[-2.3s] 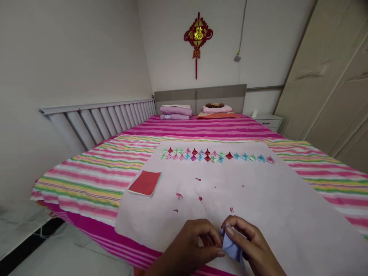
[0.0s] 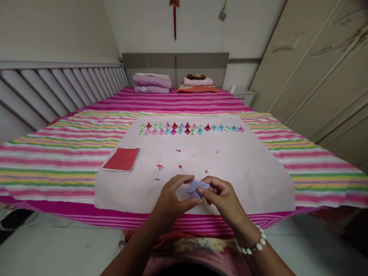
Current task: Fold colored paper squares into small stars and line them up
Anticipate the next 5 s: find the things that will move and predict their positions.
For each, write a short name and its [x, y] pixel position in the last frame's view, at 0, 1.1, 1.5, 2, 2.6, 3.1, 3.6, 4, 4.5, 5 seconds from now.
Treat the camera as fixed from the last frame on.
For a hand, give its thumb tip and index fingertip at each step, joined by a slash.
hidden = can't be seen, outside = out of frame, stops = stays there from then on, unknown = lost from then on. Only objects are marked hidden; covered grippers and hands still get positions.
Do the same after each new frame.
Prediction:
lavender folded paper star: [197, 189] [200, 181] [198, 176] [201, 179] [200, 187] [198, 184] [196, 183] [196, 184] [194, 187] [193, 188]
left hand: [199, 199]/[193, 180] [195, 188]/[199, 193] [196, 186]/[197, 191] [200, 190]/[200, 187] [192, 191]/[200, 191] [196, 191]/[196, 186] [198, 189]/[195, 183] [195, 189]/[195, 180] [198, 189]/[196, 187] [192, 178]/[195, 184]
right hand: [197, 189]/[199, 190] [204, 179]/[204, 187] [201, 183]/[200, 179] [205, 185]/[205, 182] [206, 191]/[201, 189] [204, 189]/[202, 187] [202, 189]/[199, 186] [199, 188]/[197, 181] [198, 188]/[198, 190] [198, 189]/[203, 195]

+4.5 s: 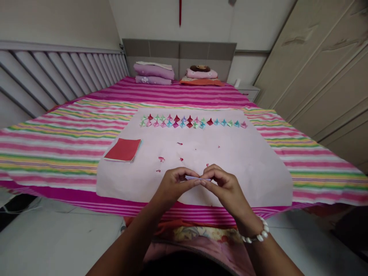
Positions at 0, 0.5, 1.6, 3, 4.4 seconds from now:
left hand: [201, 181]/[198, 179] [195, 170]/[198, 176] [198, 175]/[200, 178] [201, 166]/[201, 167] [203, 176]/[201, 177]
right hand: [201, 180]/[201, 182] [200, 180]/[205, 186] [199, 176]/[198, 177] [208, 170]/[206, 167] [202, 173]/[204, 178]

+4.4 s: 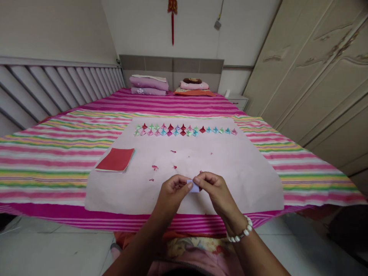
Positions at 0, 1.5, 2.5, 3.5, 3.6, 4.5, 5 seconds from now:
lavender folded paper star: [194, 186] [192, 190] [189, 188] [189, 186] [188, 187] [188, 196] [187, 189]
left hand: [195, 184]/[192, 184] [191, 191]/[193, 188] [189, 191]/[188, 183] [185, 188]/[188, 189] [184, 188]/[187, 190] [187, 192]/[185, 203] [186, 182]/[183, 193]
right hand: [193, 180]/[196, 186] [195, 190]/[196, 188] [191, 192]/[192, 181] [191, 187]/[188, 181] [190, 188]/[187, 183] [188, 190]/[192, 197] [190, 183]/[189, 184]

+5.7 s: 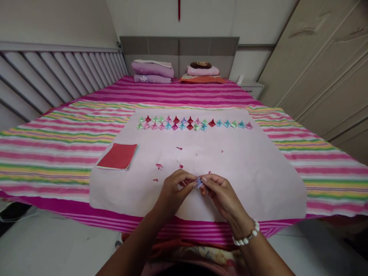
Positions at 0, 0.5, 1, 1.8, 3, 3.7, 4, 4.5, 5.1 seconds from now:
lavender folded paper star: [199, 182] [194, 170] [191, 165] [191, 165] [190, 164] [211, 128] stops
left hand: [195, 182]/[197, 182] [193, 167]/[195, 170] [190, 162]/[192, 165] [188, 164]/[189, 165] [184, 163]/[185, 163] [185, 162]/[184, 162] [185, 163]/[184, 163] [186, 163]/[187, 163] [124, 158]/[122, 157]
right hand: [202, 177]/[200, 181] [197, 169]/[196, 167] [195, 162]/[192, 163] [195, 164]/[194, 167] [198, 167]/[196, 167] [213, 127]/[214, 126] [212, 126]/[213, 125] [192, 160]/[193, 155] [192, 163]/[192, 159]

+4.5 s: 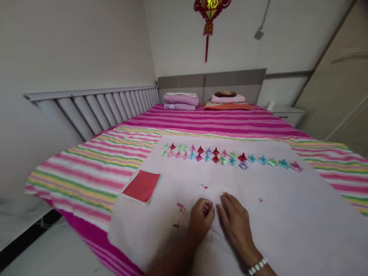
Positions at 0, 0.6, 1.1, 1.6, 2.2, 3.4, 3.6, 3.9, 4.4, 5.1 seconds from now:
red paper square: [142, 186] [142, 186] [143, 184] [143, 186] [143, 185] [224, 219] [227, 228] [225, 251] [232, 254] [227, 261]
left hand: [213, 207]/[213, 207] [148, 188]/[146, 185] [151, 197]/[147, 186] [146, 205]/[147, 188] [146, 200]/[145, 195] [210, 249]/[226, 254] [211, 259]/[214, 249] [194, 228]/[196, 215] [216, 248]/[215, 225] [212, 241]/[205, 211]
right hand: [221, 205]/[221, 197] [220, 208]/[219, 201] [220, 209]/[219, 201] [220, 209]/[220, 202] [220, 208]/[220, 202] [232, 224]/[223, 223] [239, 226]/[230, 222] [243, 248]/[229, 225] [242, 249]/[230, 231] [241, 241]/[236, 232]

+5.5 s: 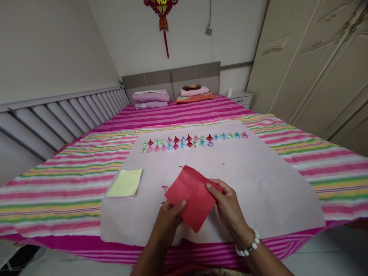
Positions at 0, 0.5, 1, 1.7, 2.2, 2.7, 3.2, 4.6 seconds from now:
red paper square: [191, 197] [191, 193] [189, 194] [185, 195] [185, 195] [183, 190] [184, 190] [196, 202]
left hand: [186, 199]/[186, 194] [182, 190]/[187, 189] [188, 196]/[184, 188] [189, 204]/[184, 184] [183, 197]/[176, 180] [182, 197]/[181, 187] [187, 201]/[182, 189] [191, 208]/[186, 190]
right hand: [207, 184]/[206, 183] [197, 191]/[194, 191] [202, 190]/[193, 194] [200, 206]/[199, 183] [198, 219]/[191, 198] [199, 205]/[198, 206] [198, 199]/[200, 204] [201, 196]/[200, 193]

